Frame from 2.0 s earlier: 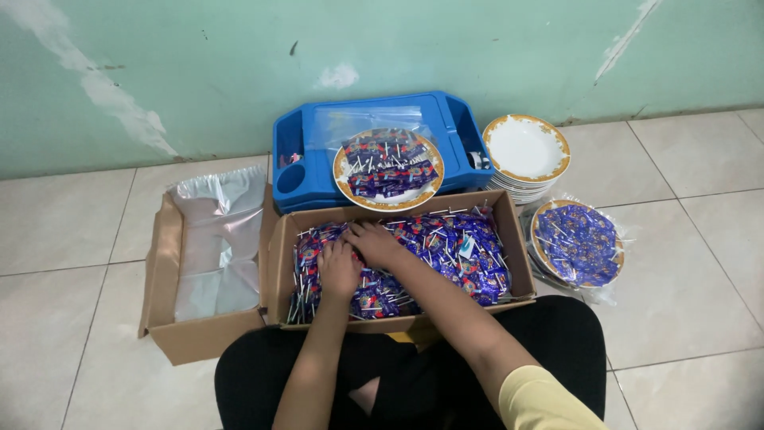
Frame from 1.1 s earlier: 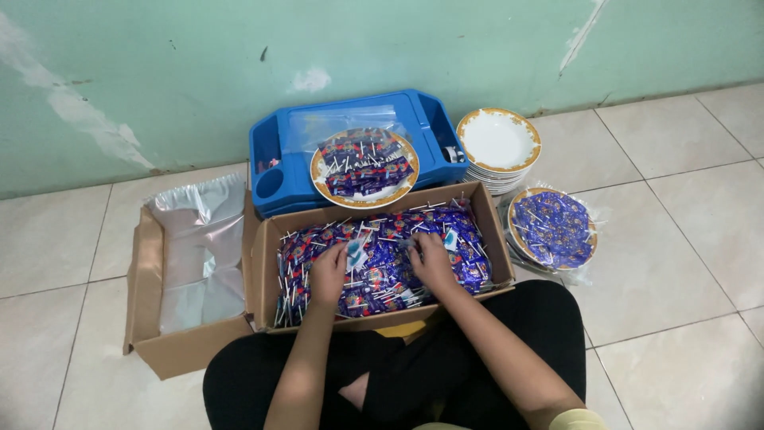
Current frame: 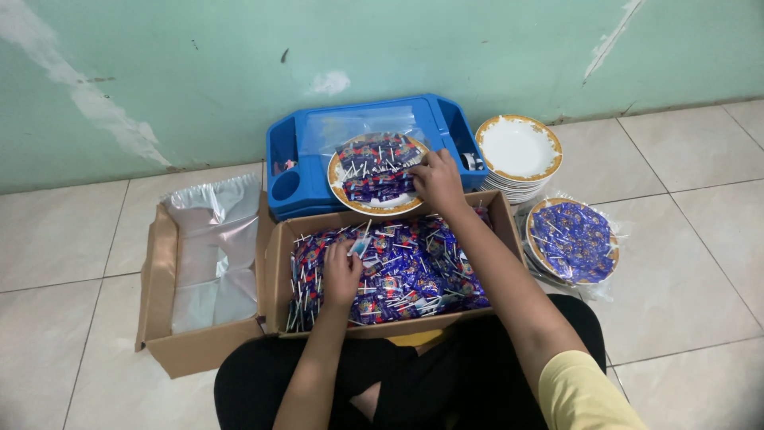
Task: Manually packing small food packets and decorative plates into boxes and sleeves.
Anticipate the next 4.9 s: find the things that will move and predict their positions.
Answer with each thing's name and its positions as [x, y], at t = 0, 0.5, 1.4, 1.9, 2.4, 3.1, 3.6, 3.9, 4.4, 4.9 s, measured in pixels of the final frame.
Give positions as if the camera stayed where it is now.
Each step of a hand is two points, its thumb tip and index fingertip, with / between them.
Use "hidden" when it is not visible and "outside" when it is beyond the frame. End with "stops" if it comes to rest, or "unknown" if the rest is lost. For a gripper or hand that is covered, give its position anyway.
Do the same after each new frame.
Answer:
purple and white wrapped lollipop: [358, 246] [365, 244] [402, 182] [386, 179] [389, 183] hidden hidden hidden hidden hidden
white and blue wrapped lollipop: hidden hidden hidden hidden hidden [366, 265] [382, 271] [384, 260] [397, 260] hidden
left hand: [355, 254]/[355, 242] [356, 257]/[353, 237] [373, 257]/[365, 243] [371, 258]/[369, 245] [371, 269]/[372, 254] [358, 260]/[361, 254] [353, 242]/[359, 229] [382, 293]/[383, 262] [387, 282]/[406, 265] [381, 278]/[388, 269]
right hand: [414, 178]/[413, 174] [384, 246]/[374, 238] [413, 179]/[406, 171] [393, 181]/[390, 171] [398, 191]/[391, 185] [411, 302]/[386, 290] [407, 306]/[396, 294] [411, 277]/[408, 268] [426, 269]/[423, 263] [414, 295]/[407, 284]

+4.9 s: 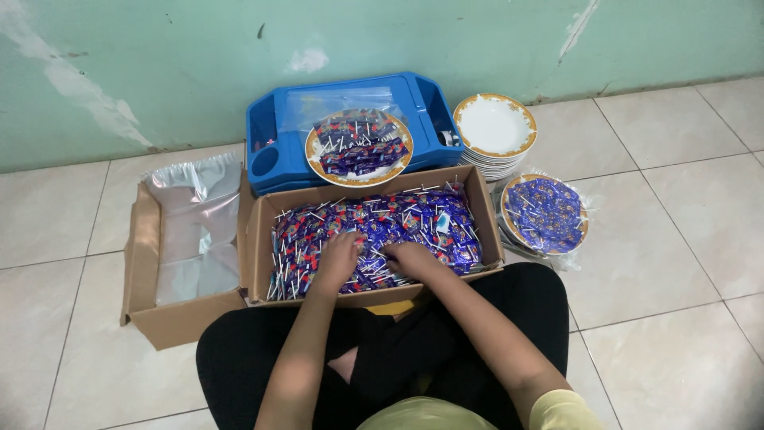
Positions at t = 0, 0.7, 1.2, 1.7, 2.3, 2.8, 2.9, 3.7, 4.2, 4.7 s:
purple wrapped lollipop: hidden hidden [405, 219] [393, 143] [383, 139] [381, 132] [381, 132] hidden hidden hidden
purple wrapped lollipop: hidden hidden hidden hidden [350, 226] [358, 160] [357, 158] [360, 144] stops
left hand: [358, 248]/[365, 239] [371, 263]/[365, 262] [369, 263]/[368, 262] [360, 253]/[359, 251] [331, 242]/[335, 236] [336, 174]/[343, 170] [335, 169]/[341, 166] [343, 151]/[346, 144] [324, 232]/[327, 227] [313, 222]/[312, 219]
right hand: [389, 263]/[383, 253] [392, 259]/[393, 256] [423, 229]/[421, 225] [410, 146]/[410, 144] [397, 143]/[398, 142] [439, 191]/[437, 189] [440, 193]/[438, 190] [424, 203]/[421, 203] [382, 215]/[380, 214] [384, 222]/[386, 222]

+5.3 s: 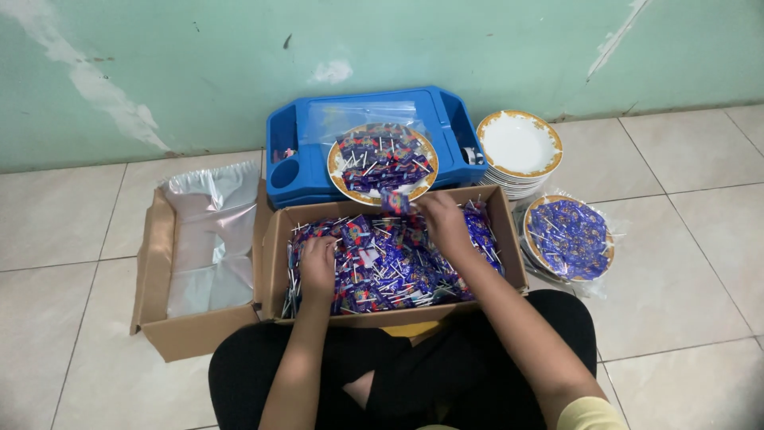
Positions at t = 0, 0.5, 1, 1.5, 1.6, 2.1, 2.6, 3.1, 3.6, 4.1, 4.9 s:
purple wrapped lollipop: [395, 202] [400, 161] [413, 165] [386, 148] [386, 147] hidden hidden hidden hidden hidden hidden
purple wrapped lollipop: [355, 232] [355, 230] [357, 231] [357, 228] [354, 228] [347, 187] [356, 170] [357, 160] [358, 158] hidden hidden
left hand: [334, 243]/[335, 241] [334, 242]/[335, 239] [336, 242]/[336, 239] [333, 242]/[334, 239] [329, 240]/[332, 238] [329, 205]/[331, 201] [339, 181]/[339, 177] [344, 184]/[344, 179] [345, 235]/[349, 231] [351, 262]/[350, 254] [350, 261]/[357, 252]
right hand: [418, 208]/[415, 204] [419, 166]/[422, 165] [434, 164]/[434, 165] [395, 164]/[394, 166] [394, 167]/[393, 168] [389, 162]/[378, 155] [388, 165]/[375, 155] [441, 187]/[432, 181] [436, 235]/[432, 232] [404, 245]/[404, 240] [421, 252]/[421, 250]

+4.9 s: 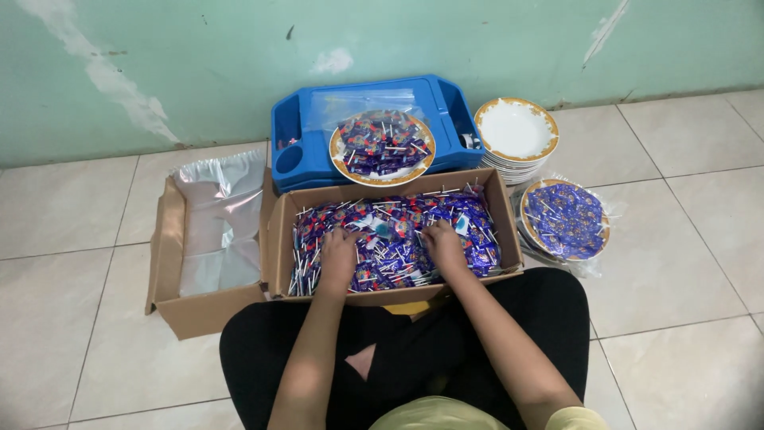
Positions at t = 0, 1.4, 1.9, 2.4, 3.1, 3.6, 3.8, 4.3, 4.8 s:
purple wrapped lollipop: [406, 225] [407, 140] [408, 139] hidden hidden hidden hidden hidden hidden
purple wrapped lollipop: hidden hidden [346, 210] [343, 205] [390, 165] [376, 136] hidden hidden hidden
left hand: [354, 245]/[361, 235] [352, 240]/[356, 237] [339, 231]/[339, 225] [339, 229]/[337, 222] [376, 179]/[378, 175] [380, 155]/[380, 154] [396, 153]/[395, 152] [370, 170]/[376, 163] [362, 243]/[360, 230]
right hand: [423, 235]/[422, 233] [419, 143]/[425, 142] [405, 214]/[403, 212] [393, 214]/[393, 213] [423, 246]/[423, 245] [421, 246]/[423, 245] [422, 247]/[422, 245] [426, 242]/[427, 241] [414, 254]/[412, 232]

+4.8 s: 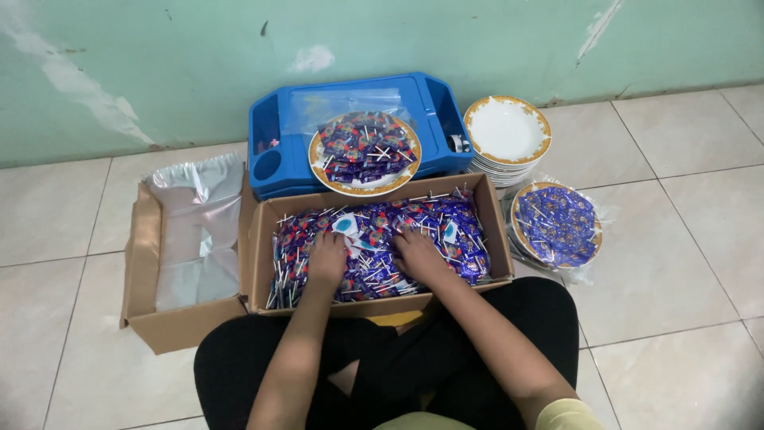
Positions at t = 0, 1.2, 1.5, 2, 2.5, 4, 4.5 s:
purple and white wrapped lollipop: [345, 225] [341, 224] [340, 223] [339, 224] [370, 197] hidden hidden
left hand: [343, 249]/[341, 236] [339, 237]/[337, 233] [339, 236]/[337, 233] [341, 237]/[338, 234] [367, 209]/[371, 202] [332, 235]/[336, 230] [351, 244]/[351, 227]
right hand: [395, 262]/[394, 239] [402, 190]/[398, 185] [402, 186]/[398, 184] [394, 180]/[393, 176] [419, 221]/[415, 217] [386, 254]/[376, 246] [369, 272]/[363, 257]

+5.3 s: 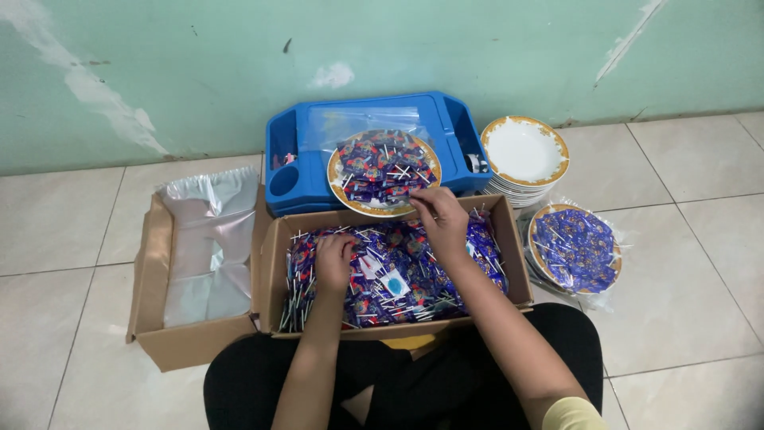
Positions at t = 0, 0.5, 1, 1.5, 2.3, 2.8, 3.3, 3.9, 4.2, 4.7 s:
purple wrapped lollipop: [400, 193] [384, 198] [389, 195] [389, 195] hidden hidden hidden hidden hidden hidden
purple and white wrapped lollipop: hidden [344, 234] [312, 226] [357, 210] [364, 189] [365, 191] [365, 191] hidden hidden hidden
white and blue wrapped lollipop: [394, 284] [394, 284] [394, 284] [394, 284] [394, 284] [394, 284] [398, 286] [359, 268] [392, 195] hidden
left hand: [351, 245]/[354, 240] [339, 240]/[338, 233] [310, 238]/[307, 231] [356, 227]/[363, 215] [382, 214]/[378, 196] [376, 210]/[362, 184] [339, 263]/[338, 257] stops
right hand: [409, 198]/[409, 193] [387, 209]/[383, 208] [406, 235]/[401, 227] [420, 265]/[417, 262] [417, 264]/[417, 262] [418, 262]/[417, 263] [404, 276]/[398, 273] [406, 247]/[401, 243] [414, 214]/[418, 191] [414, 181]/[412, 177]

